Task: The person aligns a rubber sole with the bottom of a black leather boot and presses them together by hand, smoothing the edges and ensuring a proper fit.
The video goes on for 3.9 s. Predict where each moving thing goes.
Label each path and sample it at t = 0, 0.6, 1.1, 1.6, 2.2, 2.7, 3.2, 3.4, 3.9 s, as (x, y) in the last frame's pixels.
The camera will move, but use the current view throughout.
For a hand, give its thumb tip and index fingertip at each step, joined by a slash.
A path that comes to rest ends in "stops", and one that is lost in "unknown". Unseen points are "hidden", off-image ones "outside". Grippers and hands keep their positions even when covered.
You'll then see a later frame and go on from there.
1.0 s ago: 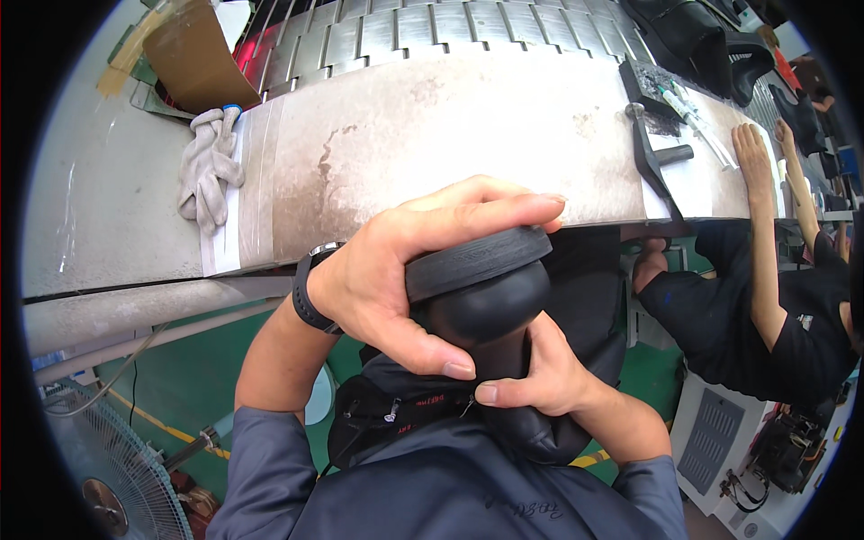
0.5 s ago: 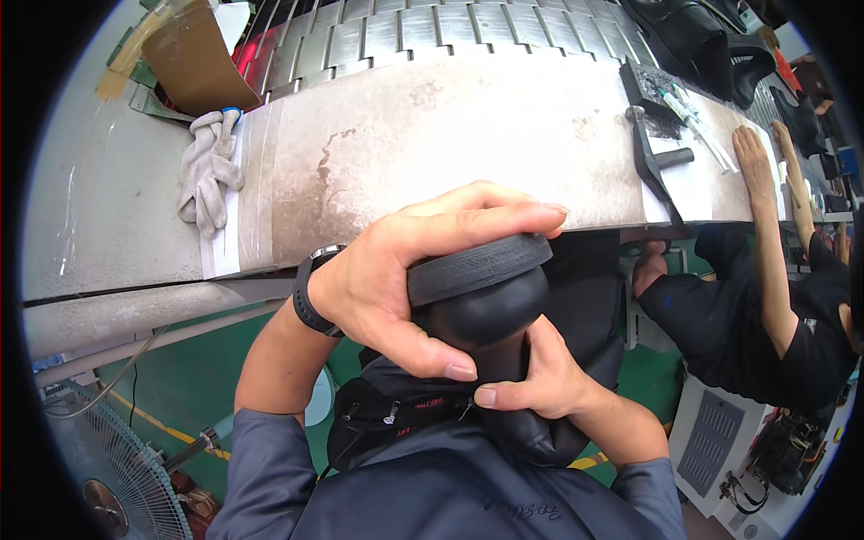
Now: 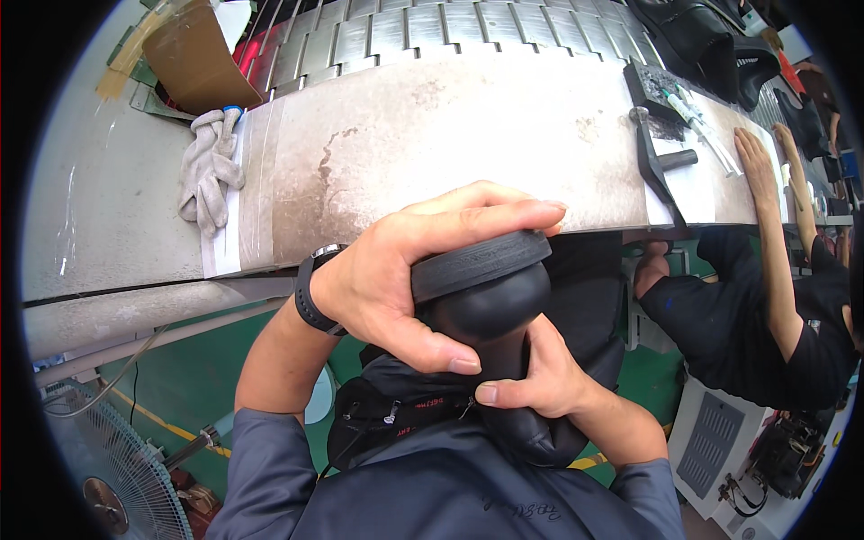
black leather boot: (502, 351) (506, 344) (506, 357) (504, 345) (510, 343) (513, 352) (563, 345) (561, 351) (553, 351)
black rubber sole: (478, 265) (485, 255) (511, 257) (510, 252) (513, 258) (590, 229) (566, 264) (561, 273) (555, 278)
left hand: (465, 373)/(550, 208) (492, 363)/(543, 192) (542, 330)/(581, 182) (527, 280)/(558, 212) (513, 274)/(543, 206) (573, 303)/(612, 185) (552, 323)/(579, 204) (545, 297)/(577, 230) (532, 304)/(565, 241)
right hand: (479, 389)/(474, 288) (482, 383)/(472, 277) (513, 377)/(467, 281) (542, 369)/(470, 291) (529, 360)/(475, 292) (513, 369)/(483, 292) (620, 330)/(516, 287) (622, 333)/(514, 292) (608, 335)/(518, 293)

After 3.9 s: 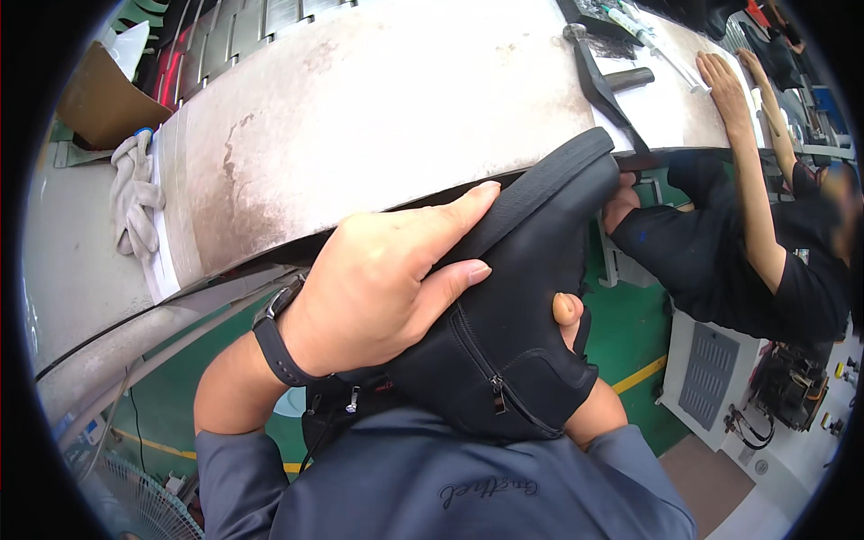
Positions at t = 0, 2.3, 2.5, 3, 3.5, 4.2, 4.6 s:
black leather boot: (502, 317) (411, 8) (419, 8) (417, 8) outside (395, 81) (377, 67)
black rubber sole: (486, 232) outside outside outside outside outside outside
left hand: (464, 267)/(490, 186) (462, 42)/outside (452, 32)/outside (450, 30)/outside (462, 26)/outside (451, 17)/outside (415, 17)/outside

